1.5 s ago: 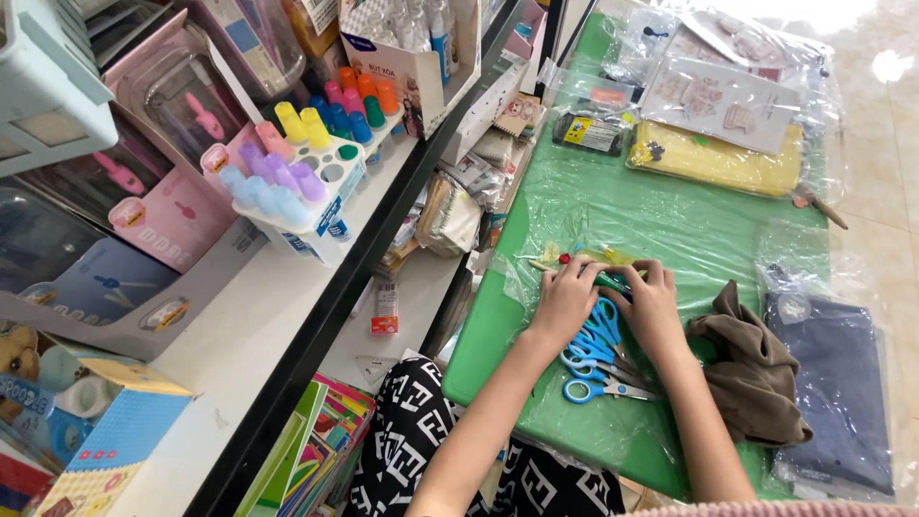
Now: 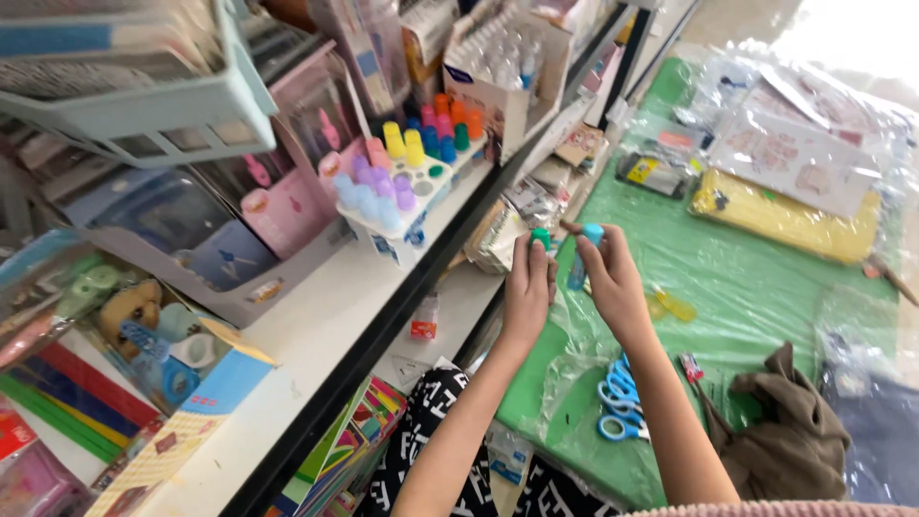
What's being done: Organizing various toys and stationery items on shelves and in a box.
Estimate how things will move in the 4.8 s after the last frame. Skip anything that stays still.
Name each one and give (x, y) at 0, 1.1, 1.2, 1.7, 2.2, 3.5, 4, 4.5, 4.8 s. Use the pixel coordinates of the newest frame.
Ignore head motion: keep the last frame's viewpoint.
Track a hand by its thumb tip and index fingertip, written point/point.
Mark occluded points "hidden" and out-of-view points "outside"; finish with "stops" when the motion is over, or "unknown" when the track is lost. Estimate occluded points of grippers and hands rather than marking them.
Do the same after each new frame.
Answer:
green glue stick: (540, 247) (545, 147) (549, 138) (562, 67) (545, 79) stops
light blue glue stick: (584, 254) (554, 69) stops
left hand: (541, 246)/(548, 240) (557, 159)/(551, 150) (559, 152)/(551, 142) (560, 166)/(546, 135) (563, 170)/(555, 138) (581, 294)/(574, 252) (582, 294)/(587, 281) (580, 296)/(594, 262) (579, 294)/(594, 262)
right hand: (586, 239)/(584, 229) (576, 68)/(582, 43) (567, 89)/(572, 71) (559, 75)/(577, 50) (581, 93)/(590, 42) (662, 322)/(687, 295) (660, 323)/(679, 298) stops

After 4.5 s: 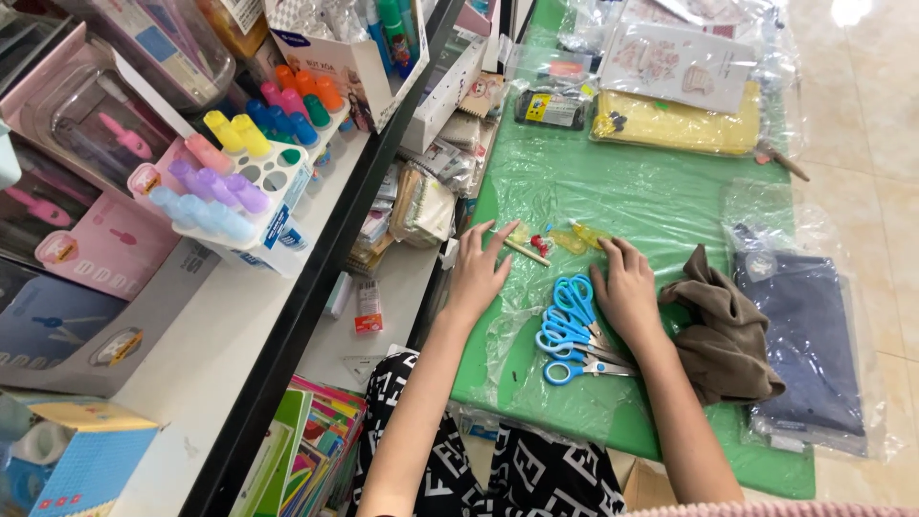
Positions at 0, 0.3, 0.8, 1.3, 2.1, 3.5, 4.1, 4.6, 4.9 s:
left hand: (510, 259)/(514, 220) (507, 258)/(513, 221) (509, 258)/(522, 224) (516, 269)/(536, 240) (526, 271)/(537, 243) (543, 364)/(548, 343) (544, 377)/(551, 363) (523, 449)/(538, 436) (502, 475)/(516, 456)
right hand: (593, 268)/(605, 238) (593, 268)/(603, 239) (594, 269)/(607, 239) (589, 269)/(602, 239) (594, 267)/(602, 243) (620, 382)/(624, 366) (626, 394)/(630, 379) (616, 452)/(628, 433) (561, 487)/(565, 465)

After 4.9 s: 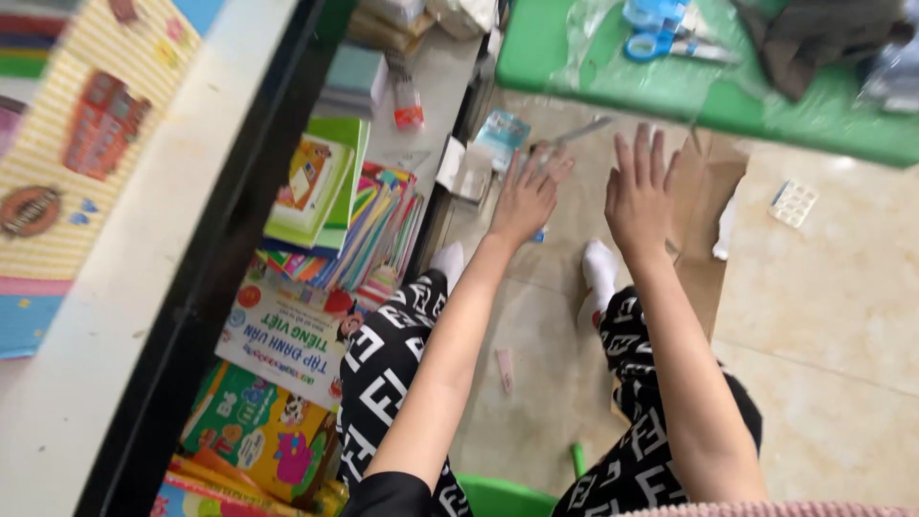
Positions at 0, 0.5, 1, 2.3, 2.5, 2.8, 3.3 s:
clear and blue compass packet: (529, 183) (529, 183) (529, 183) (529, 183) (528, 144) (530, 153) (520, 186)
left hand: (552, 191)/(569, 157) (519, 237)/(517, 198) (514, 240)/(517, 206) (523, 237)/(521, 209) (522, 238)/(517, 212) (522, 239)/(514, 216) (516, 262)/(505, 232)
right hand: (616, 171)/(625, 132) (580, 211)/(577, 171) (549, 231)/(543, 203) (534, 231)/(530, 204) (534, 232)/(532, 203) (536, 233)/(535, 214) (530, 250)/(531, 242)

